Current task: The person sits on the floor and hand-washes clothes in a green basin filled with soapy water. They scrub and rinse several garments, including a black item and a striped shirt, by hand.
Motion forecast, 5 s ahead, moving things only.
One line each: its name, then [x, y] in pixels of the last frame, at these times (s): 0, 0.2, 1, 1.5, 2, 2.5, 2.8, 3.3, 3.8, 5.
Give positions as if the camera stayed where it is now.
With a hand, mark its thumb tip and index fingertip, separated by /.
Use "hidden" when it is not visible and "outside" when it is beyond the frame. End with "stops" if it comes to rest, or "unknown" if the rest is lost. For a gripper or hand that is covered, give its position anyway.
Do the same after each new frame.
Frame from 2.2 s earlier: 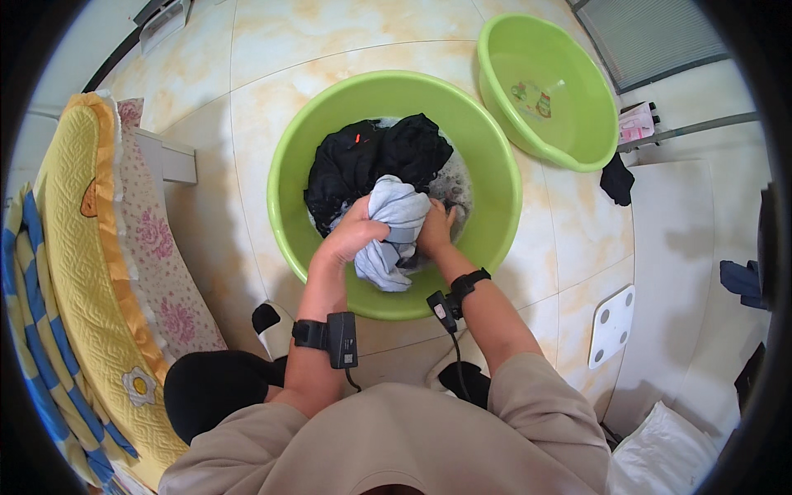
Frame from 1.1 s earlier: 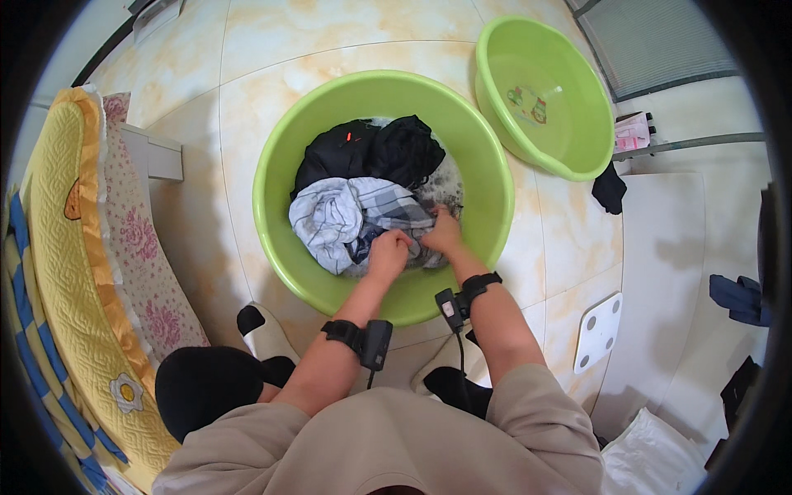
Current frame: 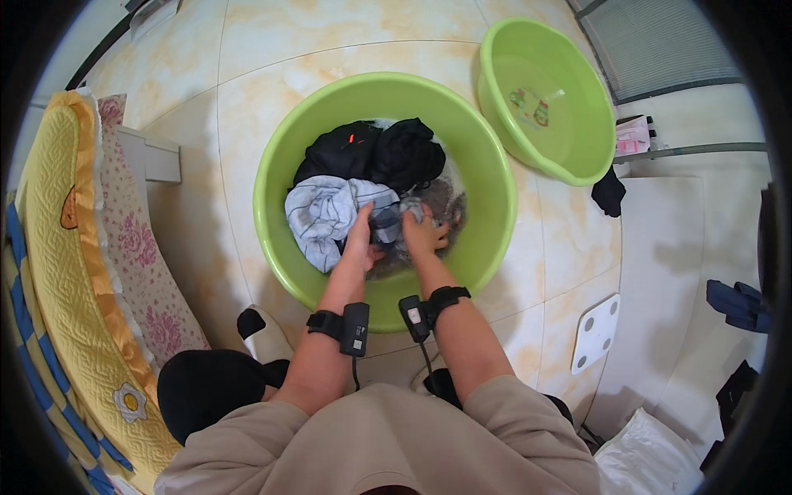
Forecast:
left hand: [370, 202]/[373, 220] [364, 195]/[386, 206] [362, 212]/[354, 224] [363, 198]/[385, 211] [378, 216]/[379, 218] [370, 218]/[352, 227] [376, 215]/[372, 224] [379, 207]/[390, 210] [375, 213]/[367, 216] [372, 212]/[361, 209]
right hand: [406, 219]/[422, 208] [375, 226]/[388, 222] [383, 225]/[400, 213] [365, 232]/[378, 231] [404, 205]/[416, 203] [412, 218]/[440, 206] [405, 226]/[438, 224] [374, 229]/[379, 233] [401, 227]/[429, 228] [400, 224]/[422, 222]

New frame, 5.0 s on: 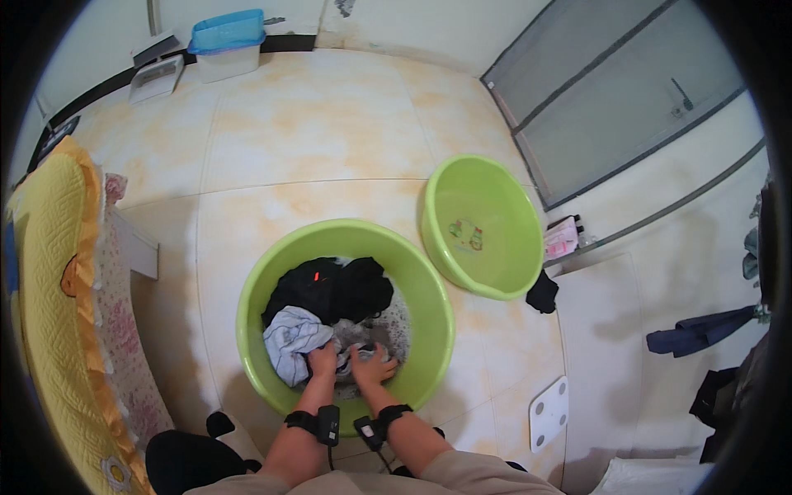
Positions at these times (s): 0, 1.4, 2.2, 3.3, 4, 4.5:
blue-gray plaid shirt: [309, 343] [315, 352] [309, 354] [306, 353] [336, 305] [336, 317]
left hand: [329, 336]/[319, 333] [333, 343]/[335, 345] [331, 346]/[328, 348] [298, 342]/[295, 346] [345, 351]/[320, 325] [311, 362]/[309, 359]
right hand: [354, 348]/[374, 345] [365, 350]/[379, 349] [350, 347]/[357, 348] [371, 379]/[358, 368] [356, 378]/[352, 361] [378, 353]/[393, 345]

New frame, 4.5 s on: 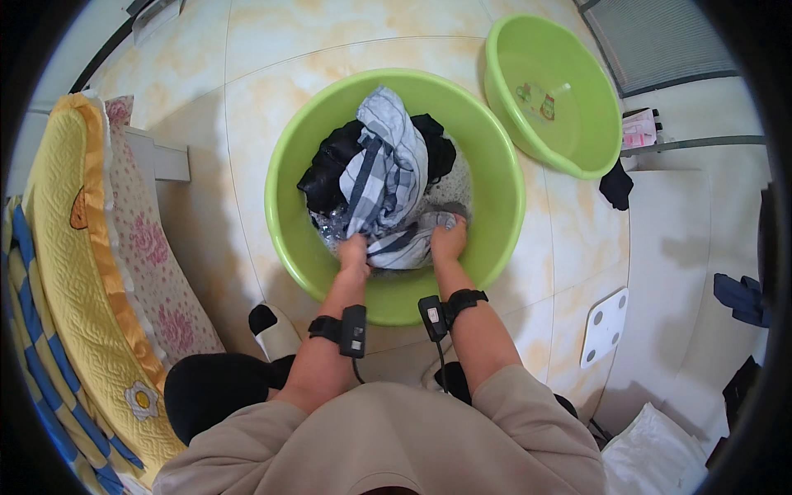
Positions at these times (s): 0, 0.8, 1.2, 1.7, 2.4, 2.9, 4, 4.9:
blue-gray plaid shirt: [389, 183] [391, 173] [388, 181] [384, 171] [384, 180] [386, 168] [375, 188] [375, 210]
left hand: [361, 236]/[360, 233] [382, 216]/[391, 223] [355, 229]/[339, 223] [371, 210]/[377, 217] [367, 225]/[341, 226] [373, 220]/[385, 222] [328, 200]/[326, 169] [335, 192]/[324, 160]
right hand: [436, 224]/[452, 215] [394, 222]/[401, 226] [432, 217]/[445, 215] [381, 240]/[394, 230] [429, 217]/[443, 219] [381, 236]/[385, 238] [434, 236]/[433, 219] [408, 248]/[403, 222]

